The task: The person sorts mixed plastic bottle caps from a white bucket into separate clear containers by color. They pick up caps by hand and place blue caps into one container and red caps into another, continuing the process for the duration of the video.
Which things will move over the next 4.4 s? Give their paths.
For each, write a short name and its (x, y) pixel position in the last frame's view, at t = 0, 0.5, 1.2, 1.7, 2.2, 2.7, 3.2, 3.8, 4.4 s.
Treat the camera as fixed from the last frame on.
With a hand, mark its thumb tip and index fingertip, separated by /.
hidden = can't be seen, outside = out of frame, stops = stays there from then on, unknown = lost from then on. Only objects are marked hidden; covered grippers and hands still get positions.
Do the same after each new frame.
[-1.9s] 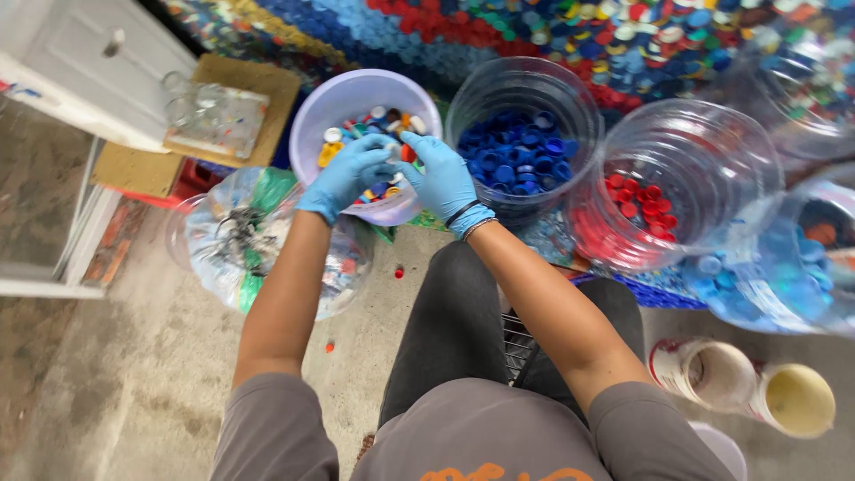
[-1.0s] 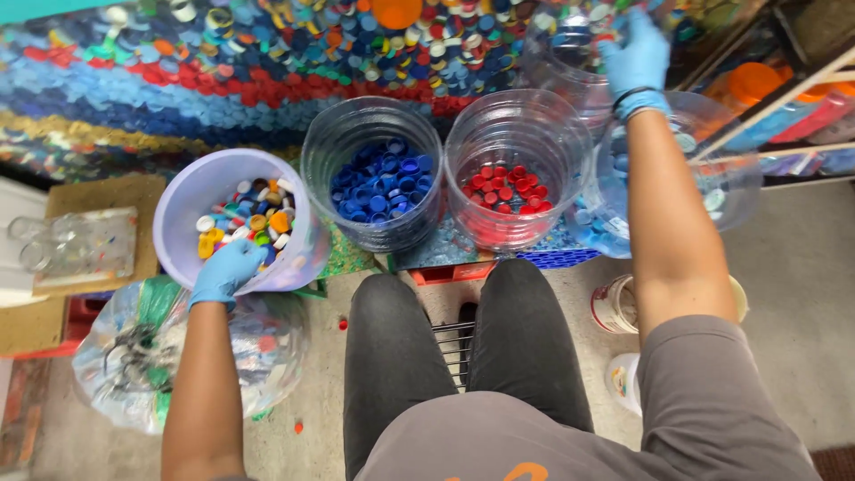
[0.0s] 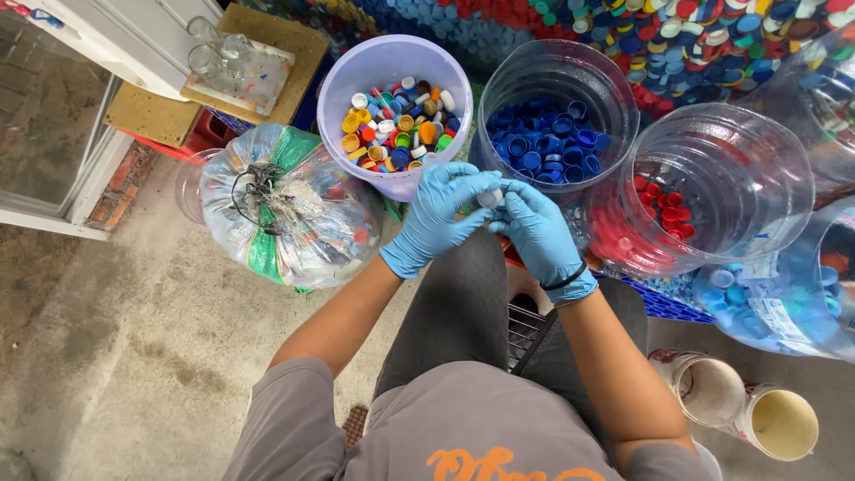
left hand: (493, 208)/(494, 175) (396, 133)/(400, 108) (402, 139)/(402, 135) (422, 127)/(426, 128) (383, 123)/(385, 115) (405, 122)/(403, 102) (409, 117)/(403, 110) (420, 108)/(429, 109) (437, 85)/(443, 72)
right hand: (507, 194)/(494, 182) (479, 195)/(480, 179) (452, 127)/(447, 113) (432, 137)/(432, 112) (435, 129)/(426, 119) (437, 136)/(427, 129) (441, 160)/(436, 143) (422, 129)/(425, 101) outside

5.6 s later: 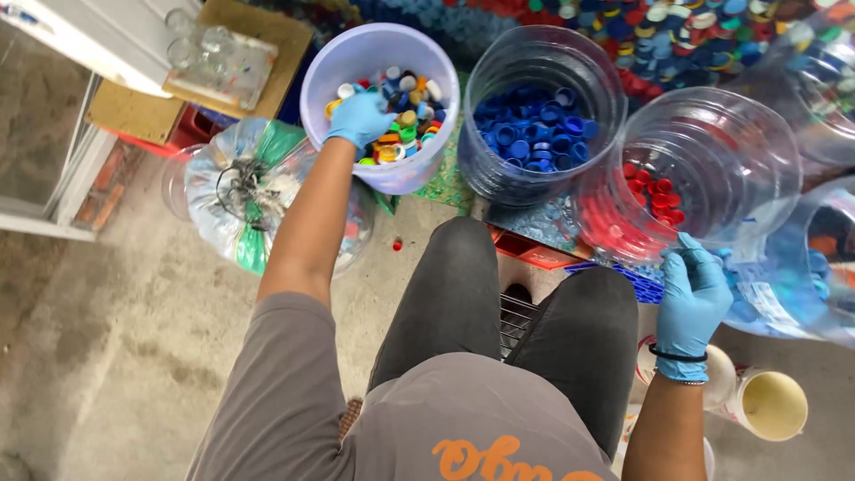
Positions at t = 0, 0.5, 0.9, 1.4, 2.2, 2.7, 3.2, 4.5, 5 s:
left hand: (388, 121)/(385, 119) (417, 126)/(413, 119) (406, 120)/(408, 120) (395, 106)/(399, 98) (395, 113)/(398, 113) (403, 119)/(406, 117) (403, 117)/(405, 112) (507, 114)/(522, 84) (374, 135)/(369, 128)
right hand: (675, 256)/(684, 234) (641, 267)/(649, 248) (642, 269)/(649, 249) (635, 271)/(641, 252) (631, 268)/(638, 251) (629, 270)/(636, 253) (621, 264)/(628, 252) outside (841, 277)/(836, 280)

